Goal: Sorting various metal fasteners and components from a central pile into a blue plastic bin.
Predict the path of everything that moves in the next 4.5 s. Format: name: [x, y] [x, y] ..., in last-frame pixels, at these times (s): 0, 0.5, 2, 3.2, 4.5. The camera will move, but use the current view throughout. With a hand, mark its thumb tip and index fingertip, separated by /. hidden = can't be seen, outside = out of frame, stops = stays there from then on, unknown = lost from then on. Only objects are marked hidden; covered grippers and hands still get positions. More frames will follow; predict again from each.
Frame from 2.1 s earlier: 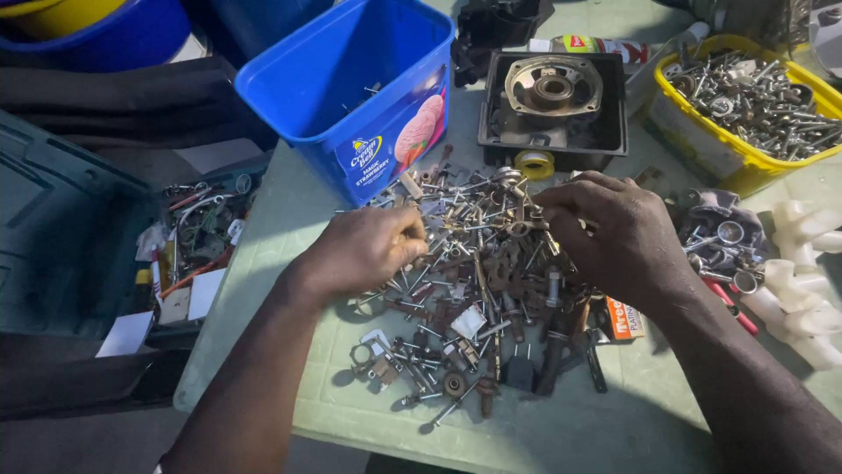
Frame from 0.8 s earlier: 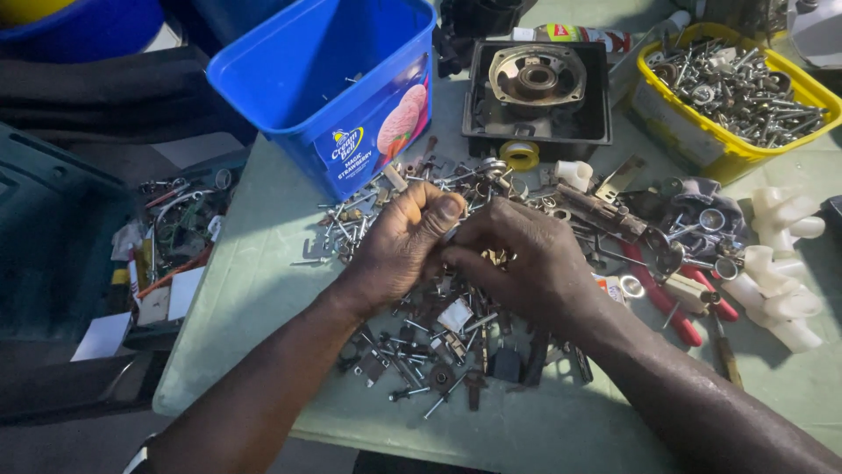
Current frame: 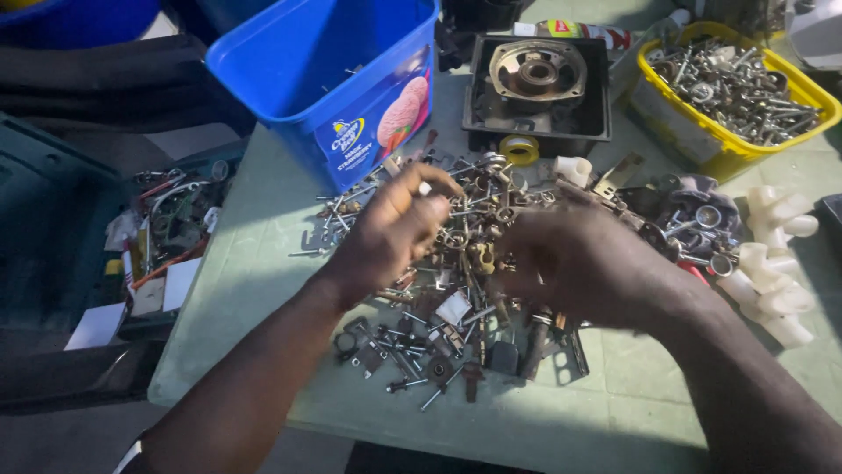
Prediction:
long bolt with washers: hidden hidden [446, 209] [465, 226] hidden
left hand: [443, 205]/[457, 200] [435, 187]/[437, 198] [446, 199]/[466, 215] [458, 196]/[480, 234] [333, 43]/[329, 26]
right hand: [498, 289]/[503, 271] [511, 299]/[517, 297] [530, 255]/[532, 246] [496, 225]/[491, 203] [497, 263]/[487, 265]

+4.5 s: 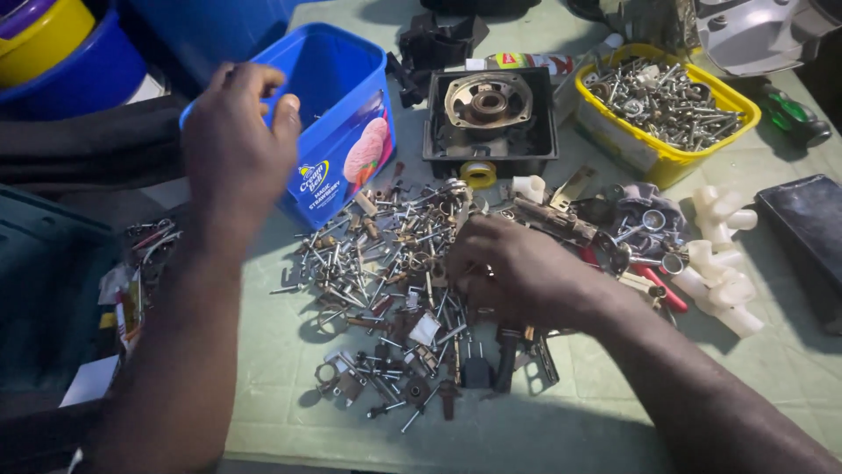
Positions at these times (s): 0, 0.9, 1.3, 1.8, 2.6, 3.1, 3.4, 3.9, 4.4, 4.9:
rusty flange-head bolt: hidden hidden [476, 250] [460, 234] [383, 190] [377, 190] [382, 198] [387, 187] [250, 47] hidden
left hand: [288, 97]/[283, 83] [425, 242]/[419, 232] [441, 258]/[447, 251] [472, 267]/[464, 266] [379, 199]/[401, 186] [377, 196]/[394, 184] [384, 201]/[402, 191] [399, 212]/[395, 202] [258, 66]/[238, 85] [387, 154]/[394, 148]
right hand: [459, 280]/[452, 282] [480, 313]/[480, 313] [486, 239]/[480, 233] [462, 222]/[457, 219] [475, 238]/[467, 214] [493, 268]/[477, 260] [512, 200]/[500, 206] [492, 215]/[484, 198] [474, 262]/[466, 263] [463, 239]/[465, 226]

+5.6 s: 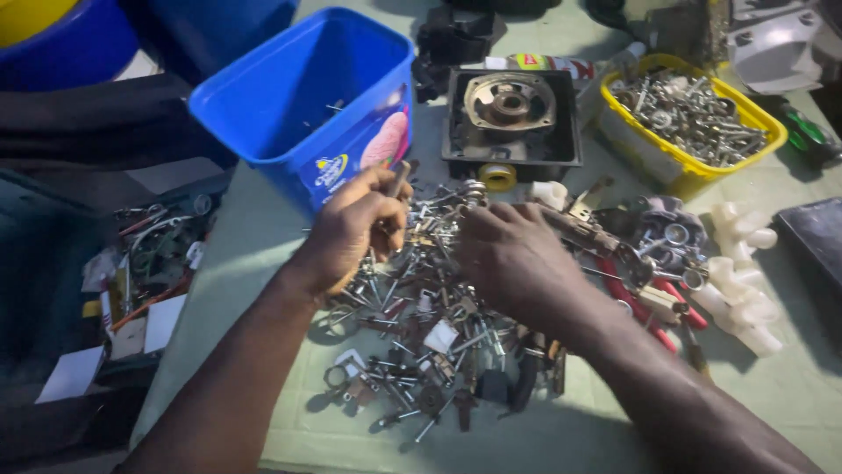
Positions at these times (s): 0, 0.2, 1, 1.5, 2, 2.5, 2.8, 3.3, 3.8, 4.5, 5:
dark steel bolt: [396, 184] [399, 188] [409, 203] [414, 208] [408, 211] [403, 211] [413, 223] [426, 232] [424, 226] [390, 212] [379, 201]
left hand: [403, 212]/[411, 197] [430, 242]/[435, 228] [421, 231]/[426, 236] [417, 234]/[444, 207] [430, 245]/[438, 224] [435, 213]/[446, 212] [456, 256]/[456, 233] [469, 246]/[468, 234] [460, 242]/[476, 228] [384, 178]/[402, 188] [413, 205]/[428, 199]
right hand: [464, 278]/[458, 262] [496, 279]/[493, 269] [530, 222]/[518, 213] [483, 255]/[495, 250] [516, 244]/[511, 237] [517, 239]/[514, 240] [512, 245]/[511, 246] [494, 237]/[484, 235] [485, 235]/[491, 214] [453, 273]/[458, 262] [459, 247]/[458, 241]

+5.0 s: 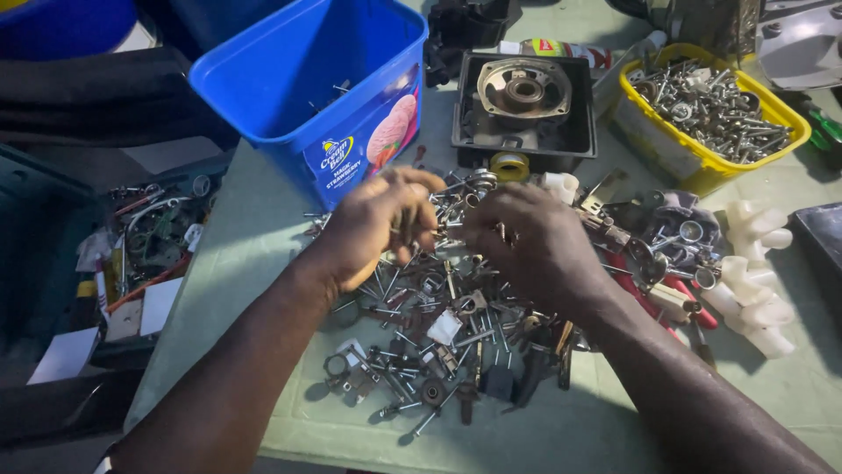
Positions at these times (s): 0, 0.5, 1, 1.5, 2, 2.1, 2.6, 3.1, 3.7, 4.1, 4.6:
small white square plastic piece: [443, 327] [443, 327] [442, 327] [467, 276] hidden hidden hidden hidden hidden [464, 273] [464, 273]
dark steel bolt: [384, 186] [373, 174] [361, 162] [357, 162] [367, 167] [366, 167] [372, 170] [366, 168] hidden hidden hidden
left hand: [420, 191]/[435, 186] [419, 177]/[426, 187] [397, 165]/[407, 156] [391, 165]/[402, 156] [399, 182]/[417, 152] [398, 180]/[414, 154] [405, 186]/[422, 163] [400, 185]/[412, 164] [409, 268]/[413, 263] [407, 299]/[383, 285] [435, 256]/[437, 256]
right hand: [466, 237]/[465, 231] [524, 198]/[518, 191] [433, 344]/[432, 315] [498, 259]/[475, 250] [436, 306]/[430, 307] [425, 324]/[413, 311] [445, 282]/[435, 282] [428, 311]/[435, 296] [472, 282]/[458, 289] [475, 256]/[472, 254] [470, 253]/[467, 251]

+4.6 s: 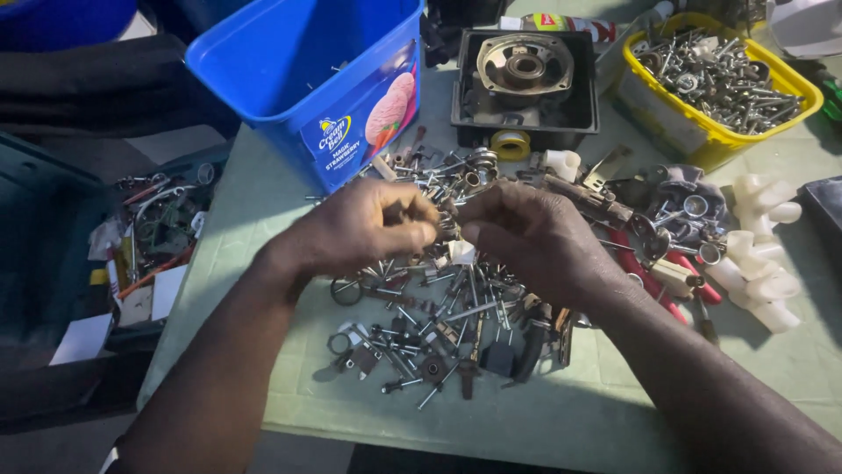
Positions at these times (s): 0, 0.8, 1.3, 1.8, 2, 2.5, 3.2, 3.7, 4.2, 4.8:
small white square plastic piece: [460, 252] [460, 252] [460, 252] [460, 252] [466, 268] [469, 281] stops
left hand: [431, 235]/[433, 236] [254, 33]/[260, 52] [328, 43]/[315, 23] [429, 247]/[431, 231] [427, 249]/[430, 244] [429, 222]/[427, 225] [465, 231]/[467, 187] [460, 226]/[458, 223] [268, 40]/[248, 44] [513, 210]/[529, 158]
right hand: [466, 233]/[464, 231] [550, 157]/[540, 146] [560, 165]/[545, 152] [475, 226]/[474, 210] [478, 235]/[465, 216] [507, 227]/[494, 219] [474, 213]/[458, 198] [487, 201]/[486, 164] [582, 209]/[611, 205] [545, 213]/[544, 182]

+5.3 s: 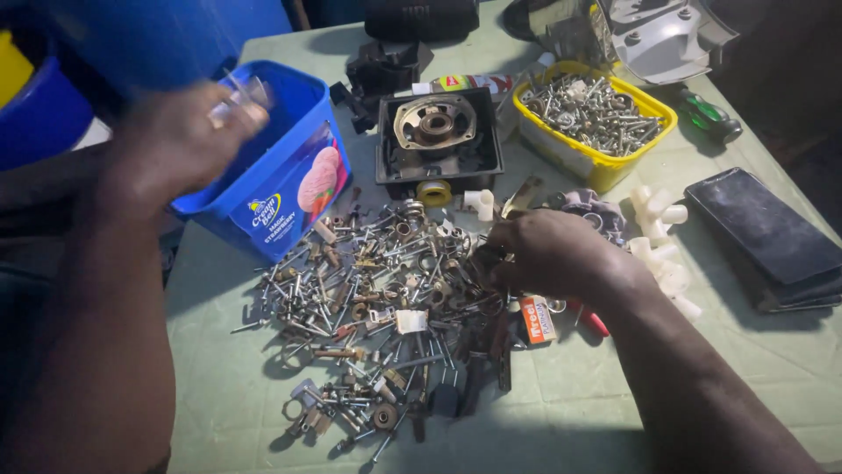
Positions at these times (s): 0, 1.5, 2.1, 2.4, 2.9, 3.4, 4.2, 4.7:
bunch of keys: hidden hidden hidden hidden hidden [430, 268] [422, 242] [395, 245]
left hand: [261, 110]/[244, 112] [333, 242]/[345, 229] [381, 262]/[390, 259] [399, 259]/[416, 250] [419, 253]/[433, 252] [428, 270]/[428, 268] [439, 261]/[451, 224] [375, 235]/[424, 196]
right hand: [500, 273]/[502, 264] [432, 250]/[440, 245] [454, 225]/[453, 222] [476, 214]/[469, 192] [482, 221]/[464, 220] [485, 311]/[494, 292] [443, 199]/[446, 206] [470, 175]/[472, 193]

